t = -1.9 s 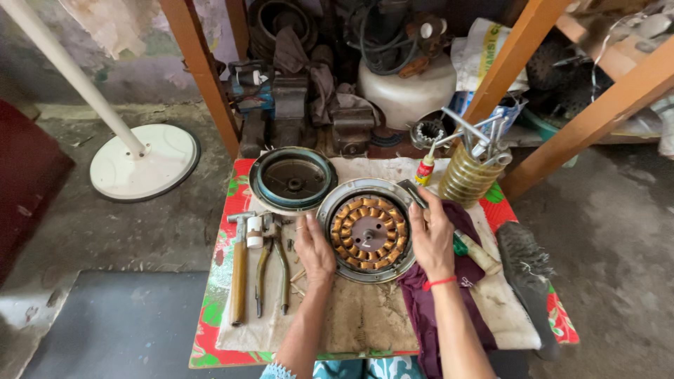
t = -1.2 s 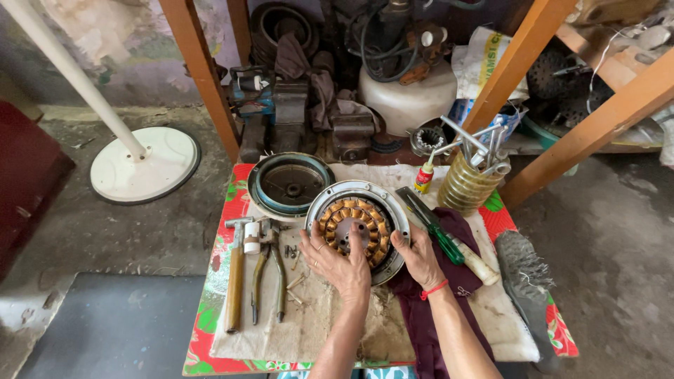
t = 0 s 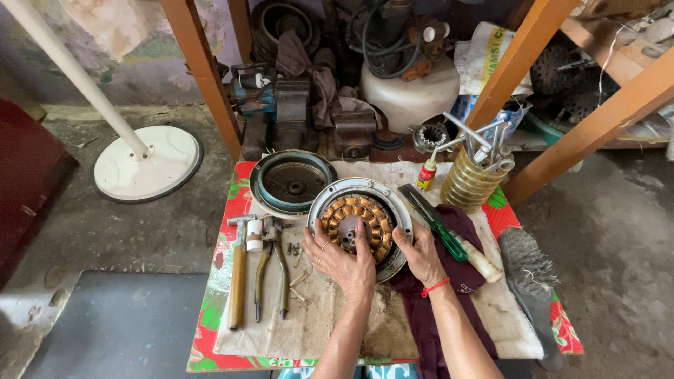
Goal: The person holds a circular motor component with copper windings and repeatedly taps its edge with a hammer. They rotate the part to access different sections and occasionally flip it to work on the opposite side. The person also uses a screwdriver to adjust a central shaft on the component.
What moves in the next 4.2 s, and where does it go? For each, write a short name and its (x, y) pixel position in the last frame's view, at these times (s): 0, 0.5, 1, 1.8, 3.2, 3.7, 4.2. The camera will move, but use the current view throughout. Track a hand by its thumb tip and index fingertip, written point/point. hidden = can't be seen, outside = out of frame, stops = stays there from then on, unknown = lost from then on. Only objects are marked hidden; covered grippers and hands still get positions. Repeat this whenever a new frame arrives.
left hand: (361, 227)/(315, 221) (361, 226)/(315, 221) (359, 227)/(315, 221) (360, 226)/(315, 221) (359, 223)/(315, 221) (360, 235)/(312, 222) (396, 260)/(326, 215)
right hand: (396, 228)/(391, 212) (395, 227)/(390, 214) (395, 226)/(391, 210) (394, 227)/(392, 211) (394, 228)/(391, 210) (413, 223)/(398, 216) (416, 224)/(417, 240)

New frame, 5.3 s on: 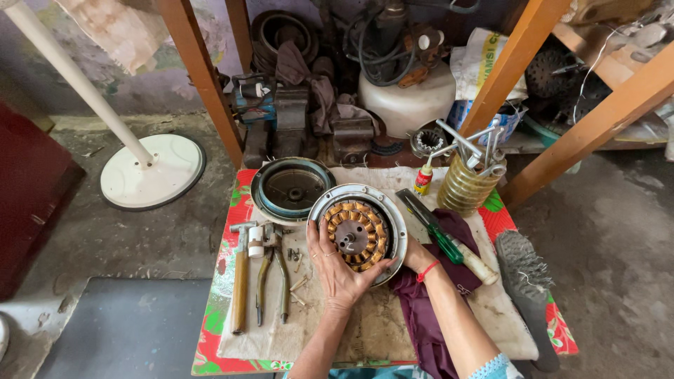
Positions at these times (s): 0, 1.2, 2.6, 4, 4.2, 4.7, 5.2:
round motor housing with copper windings: (357, 234) (369, 249) (362, 247) (371, 239) (385, 248) (384, 246) (375, 236)
left hand: (390, 261)/(320, 220) (393, 284)/(326, 217) (347, 236)/(369, 223) (388, 255)/(335, 196) (411, 282)/(359, 203) (339, 231)/(335, 215) (324, 252)/(340, 237)
right hand: (381, 247)/(380, 224) (384, 256)/(379, 232) (419, 219)/(409, 222) (432, 232)/(417, 217) (420, 225)/(410, 224) (428, 229)/(419, 237) (436, 225)/(413, 219)

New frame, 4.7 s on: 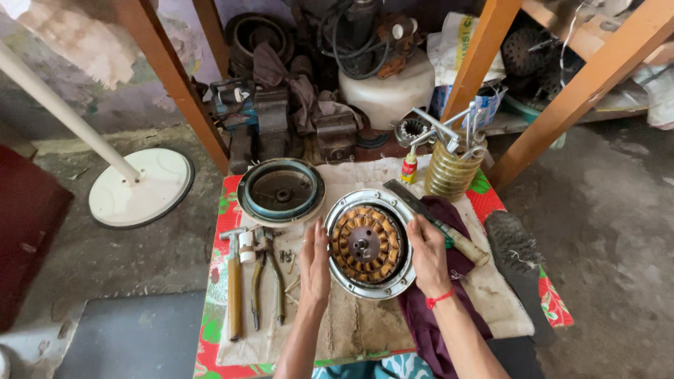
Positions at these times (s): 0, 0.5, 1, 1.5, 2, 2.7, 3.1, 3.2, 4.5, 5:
round motor housing with copper windings: (370, 243) (362, 233) (359, 235) (356, 238) (357, 237) (358, 236) (355, 242) (357, 242) (355, 239) (356, 234)
left hand: (323, 233)/(319, 216) (311, 255)/(327, 237) (315, 250)/(331, 234) (305, 248)/(329, 234) (302, 246)/(327, 233) (321, 241)/(280, 227) (369, 246)/(347, 220) (371, 249)/(348, 222) (354, 242)/(352, 225) (362, 234)/(357, 219)
right hand: (411, 221)/(404, 231) (420, 216)/(398, 213) (418, 222)/(394, 215) (414, 222)/(390, 212) (411, 222)/(389, 211) (415, 223)/(385, 217) (413, 224)/(382, 220) (413, 224)/(382, 222) (418, 222)/(387, 216) (409, 255)/(412, 250)

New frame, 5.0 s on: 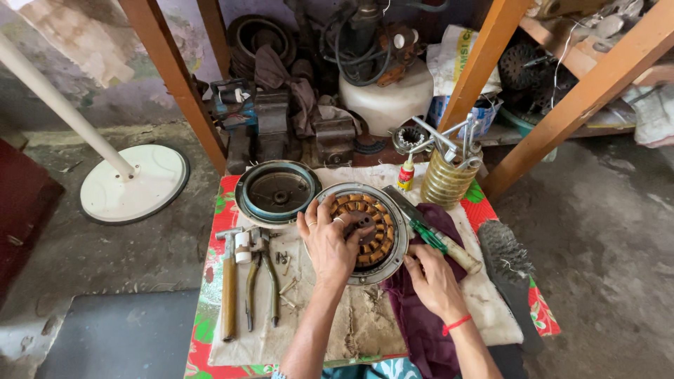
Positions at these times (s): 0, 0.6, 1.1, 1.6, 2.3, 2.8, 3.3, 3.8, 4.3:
wooden-handled hammer: (229, 281) (229, 281) (229, 281) (229, 281) (229, 281) (229, 281) (238, 276) (224, 277) (310, 338)
left hand: (361, 233)/(357, 218) (392, 248)/(337, 186) (376, 278)/(372, 197) (354, 276)/(365, 193) (365, 274)/(365, 191) (372, 276)/(369, 200) (367, 269)/(382, 204) (360, 277)/(377, 203) (364, 276)/(379, 200)
right hand: (406, 256)/(409, 251) (410, 239)/(410, 245) (411, 238)/(411, 244) (409, 238)/(408, 245) (407, 239)/(406, 250) (411, 249)/(412, 251) (300, 338)/(304, 319) (257, 336)/(262, 293) outside/(327, 335)

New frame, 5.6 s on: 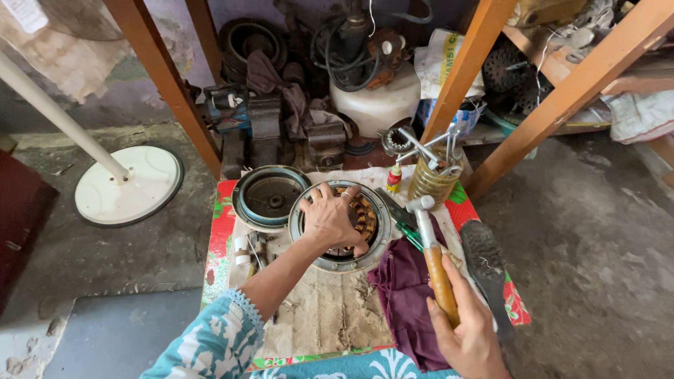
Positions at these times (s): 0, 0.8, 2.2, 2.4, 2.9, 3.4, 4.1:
wooden-handled hammer: (435, 261) (430, 259) (400, 288) (400, 288) (400, 288) (400, 288) (392, 266)
left hand: (354, 253)/(356, 187) (354, 248)/(351, 177) (324, 259)/(364, 198) (353, 257)/(340, 179) (364, 253)/(319, 190) (361, 247)/(322, 182) (363, 253)/(340, 192)
right hand: (433, 304)/(447, 259) (431, 302)/(445, 261) (374, 223)/(366, 230) (378, 226)/(370, 234) (378, 229)/(369, 238) (373, 239)/(368, 248) (394, 284)/(404, 269)

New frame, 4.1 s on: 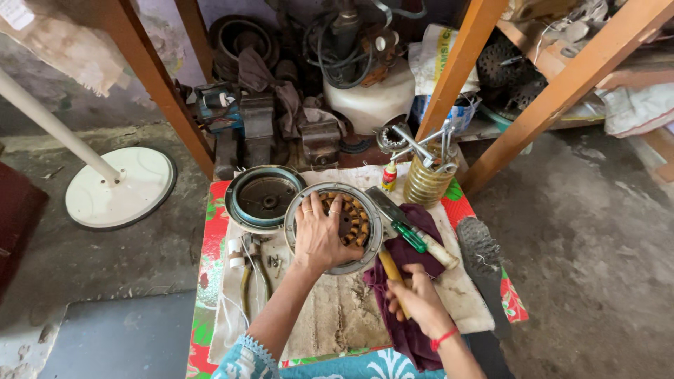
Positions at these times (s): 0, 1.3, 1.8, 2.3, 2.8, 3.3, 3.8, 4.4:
wooden-handled hammer: (389, 265) (412, 216) (407, 221) (389, 231) (411, 227) (393, 230) (403, 231) (385, 221)
left hand: (359, 254)/(335, 192) (354, 250)/(319, 170) (352, 249)/(312, 174) (354, 250)/(313, 173) (353, 256)/(316, 179) (354, 263)/(331, 179) (353, 264)/(333, 179) (358, 265)/(337, 179)
right hand: (391, 284)/(401, 268) (416, 254)/(422, 222) (414, 255)/(419, 226) (398, 261)/(397, 235) (416, 265)/(422, 241) (402, 261)/(403, 237) (412, 263)/(415, 238) (394, 247)/(392, 221)

